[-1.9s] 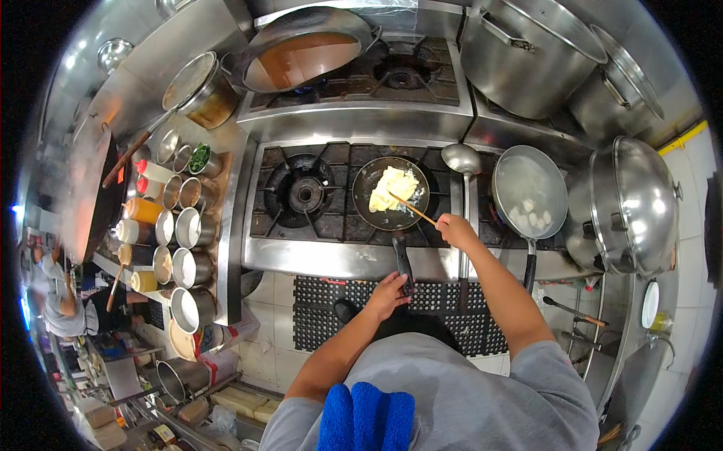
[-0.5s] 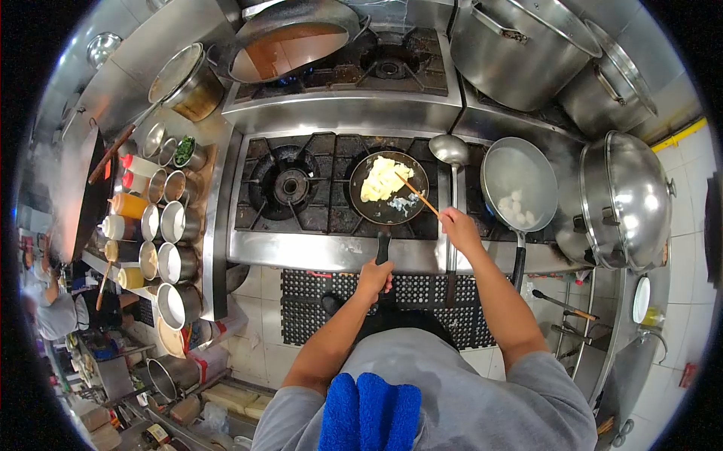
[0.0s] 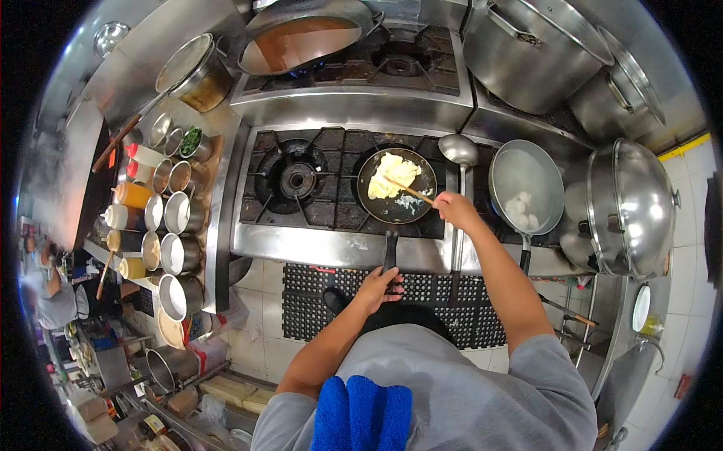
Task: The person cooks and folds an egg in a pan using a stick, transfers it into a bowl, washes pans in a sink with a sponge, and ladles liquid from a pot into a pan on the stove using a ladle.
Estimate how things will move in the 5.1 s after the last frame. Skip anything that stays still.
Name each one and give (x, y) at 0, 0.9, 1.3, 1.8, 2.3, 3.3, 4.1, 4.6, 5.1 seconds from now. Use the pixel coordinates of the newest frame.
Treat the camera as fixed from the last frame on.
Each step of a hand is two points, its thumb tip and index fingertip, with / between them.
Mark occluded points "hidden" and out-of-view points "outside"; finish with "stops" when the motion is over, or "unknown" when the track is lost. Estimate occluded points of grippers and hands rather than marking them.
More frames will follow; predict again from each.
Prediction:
wooden chopsticks: (411, 191) (422, 191) (423, 181) (416, 170) (430, 181) (452, 205) (455, 211) (444, 221) (308, 326)
left hand: (396, 269)/(396, 272) (395, 272)/(399, 276) (395, 273)/(400, 275) (394, 274)/(398, 274) (393, 274)/(397, 275) (389, 269)/(384, 274) (392, 266)/(389, 272) (387, 278)/(386, 281) (331, 350)/(339, 347)
right hand: (438, 204)/(438, 207) (450, 200)/(449, 204) (452, 197)/(451, 201) (440, 183)/(443, 185) (452, 191)/(452, 193) (474, 240)/(471, 245) (477, 245)/(472, 247) (467, 252)/(462, 254) (341, 342)/(340, 340)

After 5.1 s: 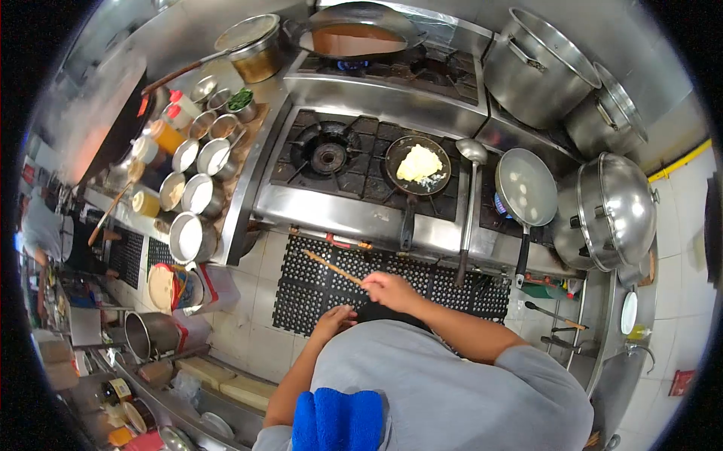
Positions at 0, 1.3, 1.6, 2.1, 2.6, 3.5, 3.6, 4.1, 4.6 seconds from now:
left hand: (347, 308)/(353, 309) outside outside outside outside (393, 374)/(389, 376) (389, 379)/(385, 384) (403, 370)/(394, 371) (439, 366)/(433, 366)

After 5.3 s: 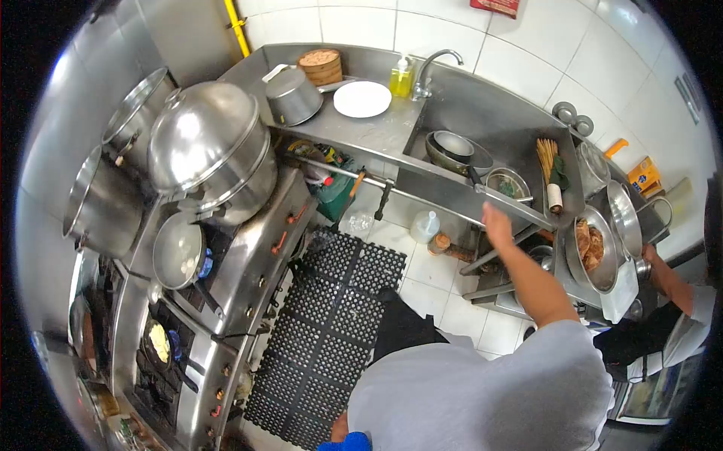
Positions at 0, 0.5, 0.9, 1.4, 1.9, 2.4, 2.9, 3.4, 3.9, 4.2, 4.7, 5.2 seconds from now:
large gray frying pan: (452, 154) (452, 154) (458, 151) (445, 139) (451, 132) (452, 139) (448, 152) stops
dark green scouring pad: (559, 173) (559, 173) (559, 173) (559, 173) (559, 173) (555, 162) (507, 133) hidden hidden hidden hidden (462, 161)
small gray metal bowl: (453, 143) (453, 143) (453, 143) (476, 138) (512, 121) (512, 121) hidden hidden hidden hidden hidden hidden
left hand: (342, 406)/(346, 406) (451, 199)/(458, 208) (469, 161)/(481, 168) (449, 159)/(440, 160) (448, 154)/(439, 152) (460, 161)/(456, 165) (457, 170)/(456, 175) (464, 168)/(464, 176) (470, 171)/(469, 178) (467, 172)/(467, 179) (464, 169)/(463, 179) (461, 167)/(458, 172)
right hand: (481, 211)/(483, 226) (430, 84)/(432, 79) (508, 97)/(503, 98) (502, 183)/(510, 180) (512, 184)/(513, 186) (552, 156)/(556, 152) (509, 135)/(509, 131) (453, 153)/(447, 150) (451, 157)/(446, 155) (463, 172)/(459, 174) (457, 167)/(453, 169) (463, 164)/(458, 163)

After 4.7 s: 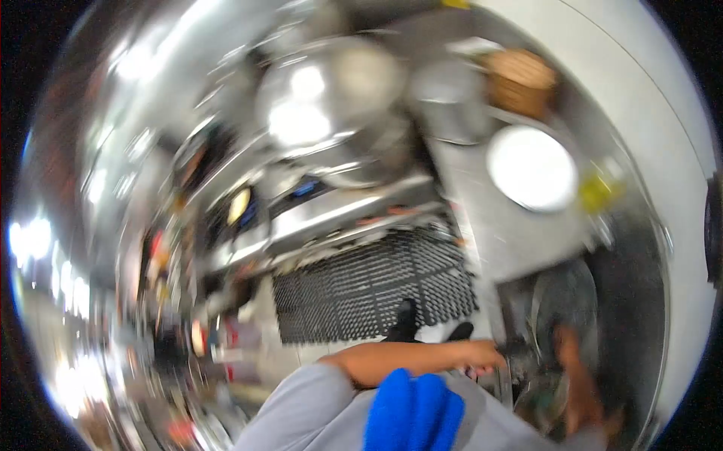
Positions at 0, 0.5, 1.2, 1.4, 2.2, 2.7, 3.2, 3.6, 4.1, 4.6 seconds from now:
large gray frying pan: (564, 313) (576, 309) (578, 314) (579, 316) (577, 330) (574, 341) (595, 329) (590, 364) (593, 345) (567, 322)
dark green scouring pad: hidden (567, 323) (544, 329) (536, 331) (593, 422) outside stops
left hand: (505, 366)/(495, 368) (504, 361)/(494, 361) (505, 365)/(495, 364) (506, 366)/(495, 365) (502, 361)/(488, 362) (487, 371)/(476, 371) (482, 377)/(477, 373) (484, 398)/(476, 394) (484, 387)/(479, 382) (421, 355)/(425, 340)
right hand: (557, 321)/(555, 316) (560, 329)/(559, 322) (551, 283)/(555, 274) (537, 336)/(537, 324) (586, 428)/(597, 419) (568, 379)/(576, 370) (558, 322)/(563, 300) (556, 307)/(572, 290) (562, 293)/(574, 279) (556, 330)/(563, 325)

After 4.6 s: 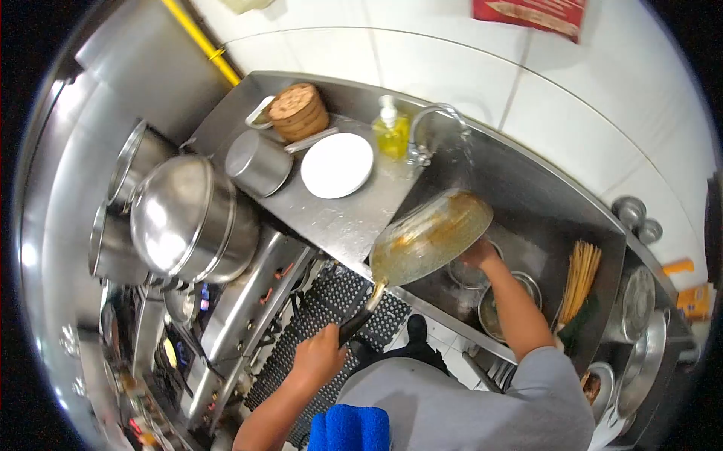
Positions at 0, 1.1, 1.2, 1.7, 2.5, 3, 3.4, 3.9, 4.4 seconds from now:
small black frying pan: (172, 354) (172, 354) (172, 354) (172, 354) (167, 361) outside outside hidden hidden
yellow omelette: (171, 353) (171, 353) (171, 353) (171, 353) (165, 366) outside hidden hidden outside
large gray frying pan: (432, 237) (250, 438) (261, 445) outside outside outside outside outside outside
left hand: (342, 349)/(333, 336) outside outside outside outside outside outside outside outside
right hand: (459, 254)/(463, 247) (255, 358)/(260, 351) (234, 384)/(235, 376) (215, 408)/(219, 403) (178, 380)/(184, 381) outside outside outside outside

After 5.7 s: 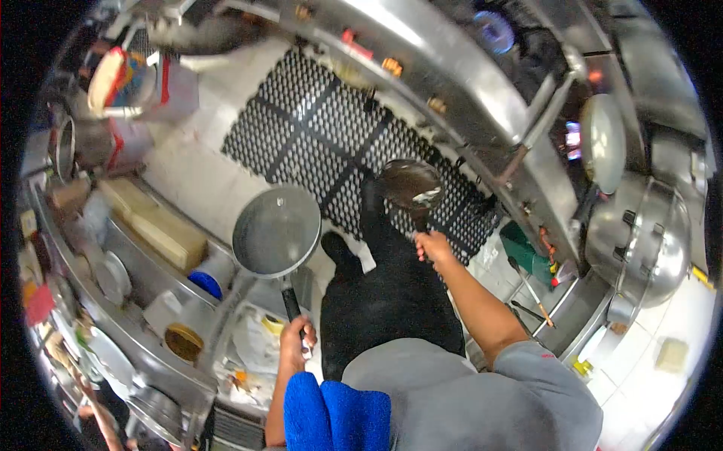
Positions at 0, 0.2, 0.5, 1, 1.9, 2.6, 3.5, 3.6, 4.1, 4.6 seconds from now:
small black frying pan: (410, 186) (432, 198) (470, 251) (575, 389) (524, 325) (468, 196) hidden hidden hidden hidden
large gray frying pan: (277, 230) (294, 231) (338, 244) (376, 255) (423, 248) (302, 237) (299, 230) (298, 232) (313, 249) (483, 53)
long steel ladle: (550, 113) (550, 113) (550, 113) (550, 113) (550, 113) (550, 113) (550, 113) (550, 113) (550, 113) (568, 109)
left hand: (305, 316)/(306, 330) (318, 315)/(319, 326) (333, 322)/(330, 336) (347, 288)/(338, 294) (408, 315)/(404, 326) (327, 307)/(323, 312) (323, 325)/(321, 329) (322, 338)/(320, 338) (361, 360)/(354, 362) (438, 316)/(420, 318)
right hand: (415, 235)/(418, 239) (429, 242)/(431, 247) (466, 306)/(465, 310) (517, 413)/(514, 412) (505, 374)/(503, 375) (453, 205)/(451, 210) (440, 275)/(439, 277) (447, 294)/(446, 295) (521, 184)/(504, 177) (540, 147)/(536, 156)

